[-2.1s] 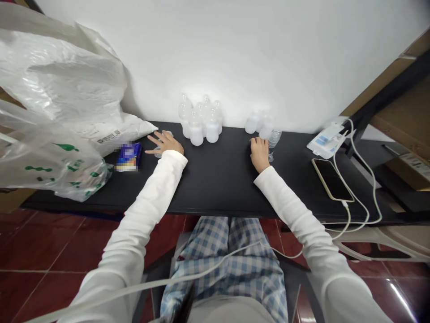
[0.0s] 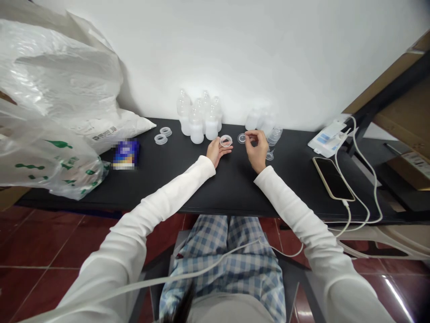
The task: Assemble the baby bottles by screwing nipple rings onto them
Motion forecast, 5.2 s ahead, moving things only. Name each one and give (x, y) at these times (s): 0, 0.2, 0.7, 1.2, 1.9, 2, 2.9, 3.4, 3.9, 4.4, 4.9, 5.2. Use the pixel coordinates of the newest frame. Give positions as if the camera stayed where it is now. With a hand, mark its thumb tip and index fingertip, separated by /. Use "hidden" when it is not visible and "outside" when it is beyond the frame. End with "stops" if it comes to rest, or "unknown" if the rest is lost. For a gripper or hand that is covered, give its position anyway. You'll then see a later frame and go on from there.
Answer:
translucent screw ring: (226, 141) (227, 141) (230, 143) stops
clear silicone nipple: (243, 138) (239, 139) (234, 143) stops
left hand: (220, 135)/(226, 139) (220, 136)/(225, 139) (227, 139)/(227, 139) (236, 142)/(232, 141) (236, 143)/(232, 141) (236, 143)/(231, 141) (237, 143)/(232, 144) (237, 145)/(231, 146) (237, 145)/(234, 143) stops
right hand: (247, 136)/(244, 134) (243, 137)/(244, 138) (236, 141)/(239, 142) (237, 142)/(236, 140) (233, 141)/(235, 143) (232, 142)/(236, 143) (231, 143)/(237, 146) (231, 144)/(237, 146) (233, 143)/(238, 145) (231, 144)/(236, 145) stops

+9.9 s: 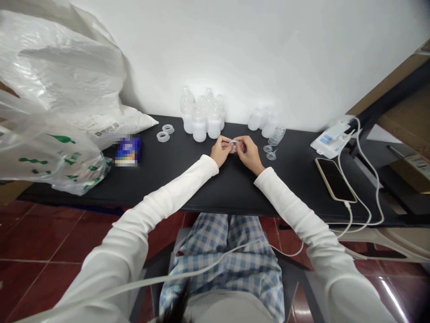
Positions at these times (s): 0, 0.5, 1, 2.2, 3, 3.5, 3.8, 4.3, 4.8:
translucent screw ring: (234, 143) (235, 143) (234, 146) (278, 137) (255, 137) (248, 137) (241, 145) (236, 143) (238, 141)
clear silicone nipple: (234, 144) (235, 145) (234, 146) (279, 136) (261, 137) (254, 137) (247, 145) (243, 143) (244, 141)
frosted baby bottle body: (255, 119) (255, 119) (255, 119) (260, 118) (237, 138) (232, 138) (224, 143) stops
left hand: (235, 145)/(229, 142) (236, 146)/(231, 142) (233, 147)/(230, 143) (260, 127)/(257, 113) (239, 148)/(233, 136) (232, 148)/(227, 130) (221, 139)/(220, 137) (210, 126)/(215, 136) (211, 128)/(215, 135)
right hand: (235, 143)/(234, 142) (235, 142)/(239, 139) (234, 141)/(236, 144) (269, 130)/(274, 131) (257, 133)/(257, 133) (252, 134)/(253, 132) (246, 143)/(244, 139) (241, 145)/(239, 140) (242, 144)/(240, 138)

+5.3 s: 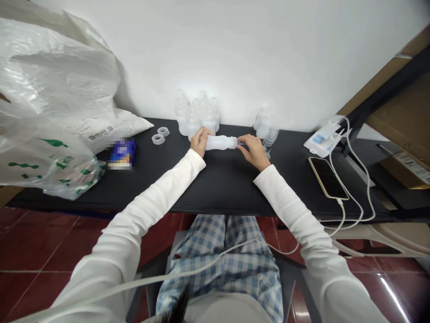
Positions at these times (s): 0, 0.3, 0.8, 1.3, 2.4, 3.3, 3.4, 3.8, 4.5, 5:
clear dome bottle cap: (273, 132) (273, 132) (273, 132) (273, 132) (273, 132) (273, 132) (273, 132) (274, 132) (276, 132) (255, 132)
left hand: (207, 130)/(211, 138) (209, 130)/(212, 138) (209, 129)/(212, 138) (211, 129)/(213, 139) (212, 131)/(214, 139) (216, 134)/(216, 144) (216, 135)/(217, 143) (211, 131)/(214, 140) (212, 131)/(215, 140) (208, 128)/(211, 138)
right hand: (237, 145)/(235, 141) (238, 144)/(235, 142) (235, 145)/(234, 144) (235, 147)/(233, 140) (233, 147)/(233, 140) (232, 152)/(233, 145) (232, 153)/(233, 145) (253, 135)/(250, 126) (272, 129)/(273, 125) (259, 132)/(260, 122)

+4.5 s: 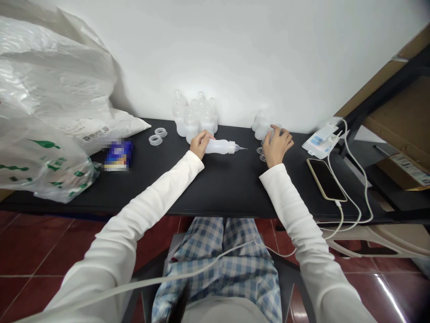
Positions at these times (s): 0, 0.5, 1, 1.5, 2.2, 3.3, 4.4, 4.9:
translucent screw ring: (232, 147) (230, 142) (232, 144) (234, 149) (242, 154) (241, 153) (169, 120) (179, 123)
clear silicone nipple: (239, 148) (236, 142) (238, 144) (240, 150) (248, 154) (247, 152) (166, 112) (179, 114)
frosted baby bottle body: (216, 146) (214, 143) (215, 144) (218, 148) (226, 154) (227, 153) (173, 130) (182, 135)
clear dome bottle cap: (274, 134) (253, 134) (240, 144) (242, 150) (250, 154) (249, 152) (166, 111) (179, 113)
left hand: (210, 132)/(213, 141) (206, 129)/(209, 139) (208, 129)/(210, 140) (214, 135)/(215, 144) (219, 141)/(222, 150) (230, 161)/(232, 142) (181, 134)/(168, 128) (179, 140)/(171, 124)
right hand: (270, 130)/(271, 126) (257, 133)/(258, 124) (237, 144)/(241, 140) (238, 147)/(238, 146) (252, 148)/(247, 147) (249, 145)/(246, 147) (240, 149)/(240, 150) (242, 148)/(242, 149)

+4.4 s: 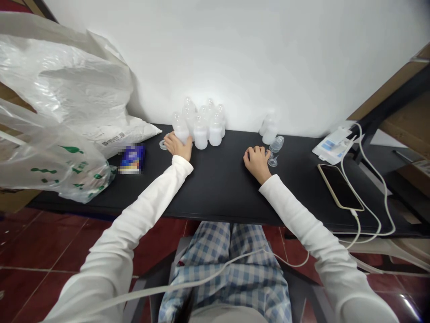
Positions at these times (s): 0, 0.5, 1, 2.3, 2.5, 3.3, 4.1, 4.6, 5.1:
translucent screw ring: (179, 126) (189, 128) stops
clear silicone nipple: (177, 118) (188, 120) stops
frosted baby bottle body: (182, 135) (190, 140) stops
clear dome bottle cap: (177, 118) (188, 119) stops
translucent screw ring: (164, 144) (164, 144) hidden (229, 146) (230, 145) (234, 146) (241, 152) stops
clear silicone nipple: hidden hidden hidden (251, 153) (249, 153) (246, 147) (244, 150) (242, 152) (239, 154)
left hand: (190, 139)/(178, 133) (188, 145)/(180, 130) (180, 146)/(172, 136) (224, 137)/(227, 143) (225, 138)/(229, 142) (232, 138)/(231, 144) (242, 147)/(239, 149) (244, 154)/(238, 150) (241, 155)/(236, 151)
right hand: (247, 153)/(247, 154) (249, 152)/(249, 153) (257, 152)/(253, 150) (249, 151)/(247, 151) (250, 152)/(248, 153) (248, 145)/(245, 143) (243, 147)/(246, 146) (241, 150)/(241, 149) (238, 151)/(241, 152)

